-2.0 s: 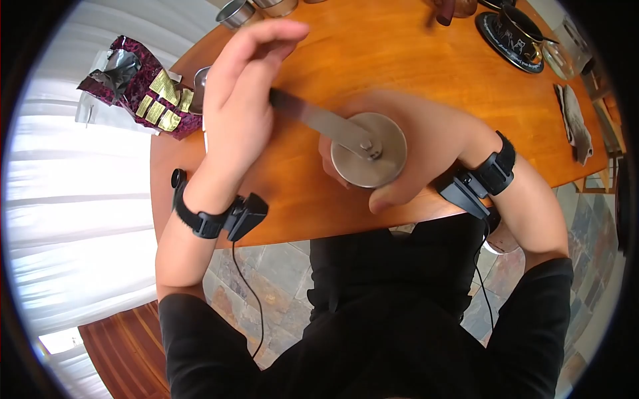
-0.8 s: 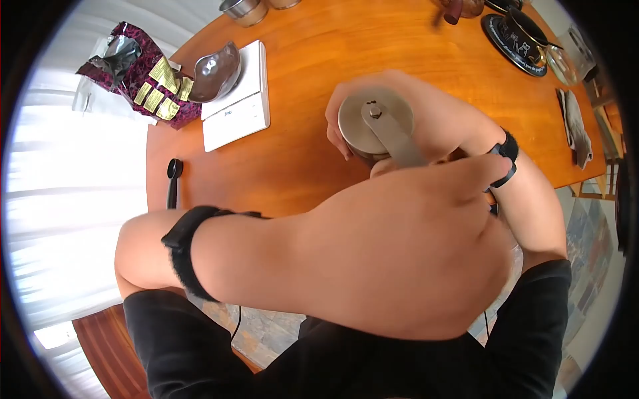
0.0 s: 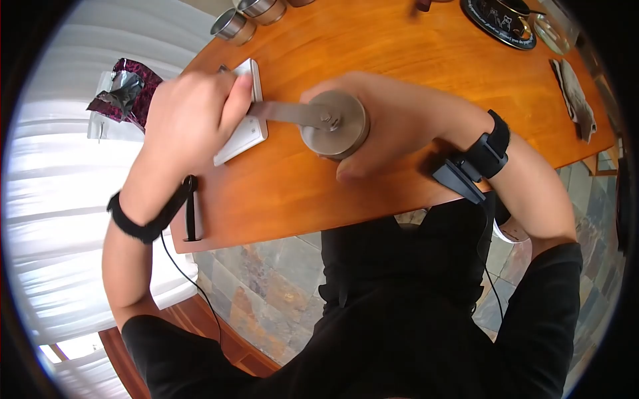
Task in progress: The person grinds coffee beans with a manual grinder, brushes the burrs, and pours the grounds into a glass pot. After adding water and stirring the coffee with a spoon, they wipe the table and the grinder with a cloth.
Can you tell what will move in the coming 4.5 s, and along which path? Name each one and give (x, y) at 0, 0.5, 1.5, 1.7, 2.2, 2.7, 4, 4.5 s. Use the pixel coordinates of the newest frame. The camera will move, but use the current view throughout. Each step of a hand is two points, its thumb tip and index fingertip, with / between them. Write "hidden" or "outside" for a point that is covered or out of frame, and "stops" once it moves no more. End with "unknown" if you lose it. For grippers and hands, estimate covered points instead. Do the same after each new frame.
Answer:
steel grinder body with brown grip: (334, 125) (340, 121) (351, 115) (345, 104) (344, 107) (343, 113) (346, 148) (341, 111)
metal grinder crank handle: (285, 113) hidden hidden (349, 113) (293, 117) (363, 84) hidden (307, 153)
left hand: (249, 84)/(218, 107) (455, 92)/(419, 71) (449, 58)/(428, 45) (451, 218)/(432, 191) (244, 123)/(231, 133) (443, 28)/(400, 27) (476, 75)/(438, 57) (269, 223)/(241, 211)
right hand: (348, 178)/(320, 144) (353, 155)/(338, 133) (351, 162)/(330, 136) (345, 159)/(324, 128) (344, 162)/(326, 124) (350, 160)/(333, 134) (352, 158)/(326, 124) (346, 158)/(318, 125)

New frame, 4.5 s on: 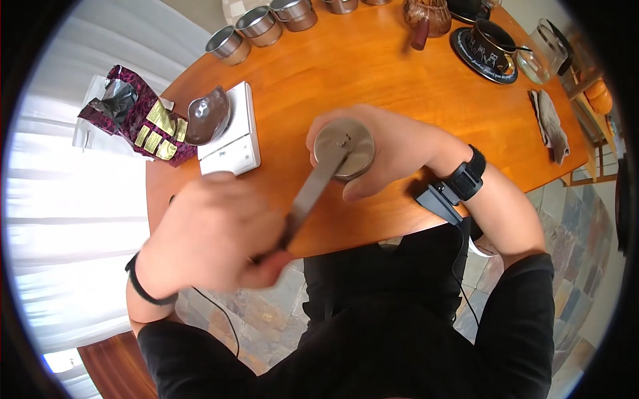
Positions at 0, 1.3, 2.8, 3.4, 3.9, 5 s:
steel grinder body with brown grip: (343, 150) (346, 153) (344, 156) (347, 150) (349, 145) (359, 144)
metal grinder crank handle: (315, 190) (297, 161) (302, 139) (302, 155) (302, 171) (316, 179)
left hand: (279, 253)/(253, 242) (242, 166)/(219, 177) (261, 94)/(241, 123) (454, 189)/(454, 166) (261, 207)/(238, 199) (265, 227)/(246, 217)
right hand: (346, 192)/(322, 161) (347, 199)/(326, 166) (350, 194)/(330, 162) (325, 181)/(332, 160) (358, 196)/(328, 164) (366, 198)/(336, 163)

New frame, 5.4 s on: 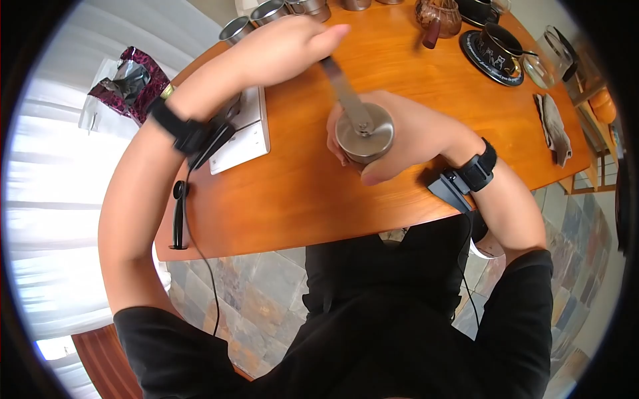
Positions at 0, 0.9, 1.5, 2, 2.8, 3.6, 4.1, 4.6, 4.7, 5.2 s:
steel grinder body with brown grip: (364, 134) (367, 141) (365, 144) (366, 138) (365, 124) (359, 81) (393, 56) (369, 35) (367, 31) (332, 14)
metal grinder crank handle: (345, 95) (316, 129) (351, 144) (252, 173) (204, 169) (203, 174) hidden hidden hidden hidden
steel grinder catch cup: hidden hidden (367, 177) (367, 175) (372, 158) (386, 138) (416, 134) (391, 113) (388, 105) (369, 72)
left hand: (349, 38)/(306, 53) (262, 133)/(248, 148) (306, 193)/(313, 199) (238, 214)/(241, 219) (211, 190)/(192, 191) (221, 202)/(186, 171) (304, 70)/(428, 38) (279, 10)/(391, 3) outside/(395, 5) outside
right hand: (371, 179)/(350, 149) (373, 187)/(353, 159) (383, 186)/(341, 138) (381, 178)/(342, 136) (382, 172)/(343, 130) (386, 137)/(351, 110) (426, 101)/(367, 122) (380, 114)/(355, 101) (370, 103)/(352, 87) (354, 115)/(345, 65)

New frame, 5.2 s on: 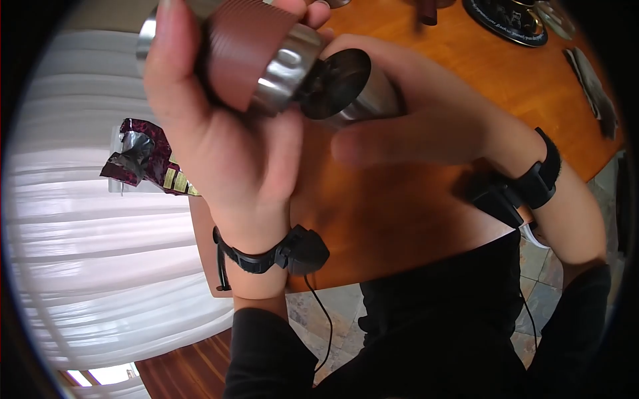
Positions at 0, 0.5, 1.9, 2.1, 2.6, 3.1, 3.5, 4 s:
steel grinder body with brown grip: (240, 52) (247, 55) (224, 105) (238, 147) (253, 157) (262, 148) (271, 142) (276, 144)
steel grinder catch cup: (351, 92) (353, 121) (358, 173) (358, 178) stops
left hand: (128, 59)/outside (160, 35)/(265, 2) (179, 85)/(230, 75) (193, 131)/(246, 115) (221, 153)/(258, 135) (229, 148)/(253, 134) (230, 145)/(260, 123) (233, 150)/(263, 116)
right hand: (340, 167)/(312, 97) (369, 179)/(322, 102) (367, 208)/(327, 167) (368, 215)/(328, 174) (333, 71)/(313, 34) outside outside unknown

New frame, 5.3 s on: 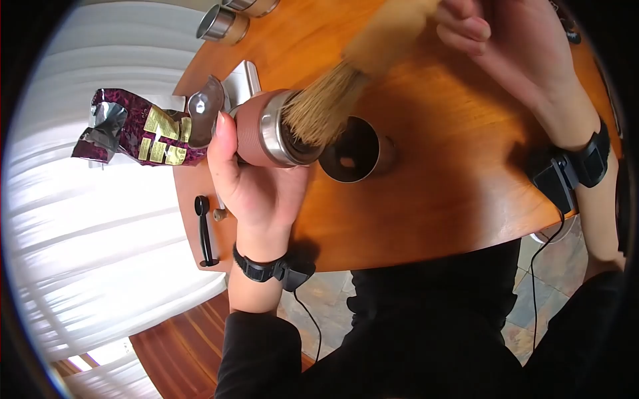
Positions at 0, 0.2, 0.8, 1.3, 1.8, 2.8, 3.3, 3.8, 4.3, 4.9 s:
steel grinder body with brown grip: (274, 129) (276, 128) (275, 139) (276, 143) (276, 146) (277, 143) (278, 150) (277, 150) (279, 141) (278, 122)
wooden-handled brush: (377, 48) (393, 66) (405, 76) (396, 69) (385, 79) (376, 73) (375, 79) (394, 88) (400, 76) (394, 41)
left hand: (194, 129)/(266, 88) (197, 131)/(262, 95) (202, 133)/(255, 113) (209, 131)/(258, 114) (211, 131)/(263, 111) (215, 130)/(269, 109) (215, 133)/(273, 117) (205, 136)/(264, 103) (205, 131)/(263, 99) (203, 117)/(275, 88)

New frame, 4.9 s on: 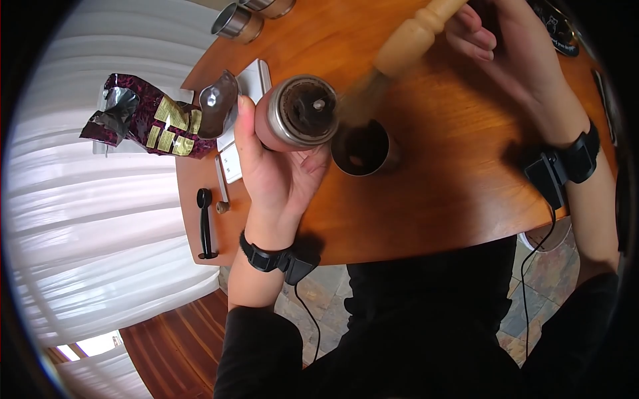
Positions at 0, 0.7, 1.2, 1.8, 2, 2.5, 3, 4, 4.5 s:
steel grinder body with brown grip: (295, 114) (294, 109) (294, 111) (297, 124) (293, 125) (287, 94) (279, 41) (286, 54) (272, 64)
wooden-handled brush: (406, 48) (408, 50) (412, 70) (404, 62) (407, 77) (441, 57) (437, 55) (429, 56) (413, 57)
left hand: (223, 104)/(294, 82) (230, 107)/(288, 77) (227, 114)/(278, 84) (233, 110)/(278, 95) (228, 112)/(276, 94) (231, 108)/(281, 77) (280, 58)/outside (273, 59)/(296, 47) (265, 55)/(278, 45)
right hand: outside outside outside/(455, 0) outside outside outside outside outside outside

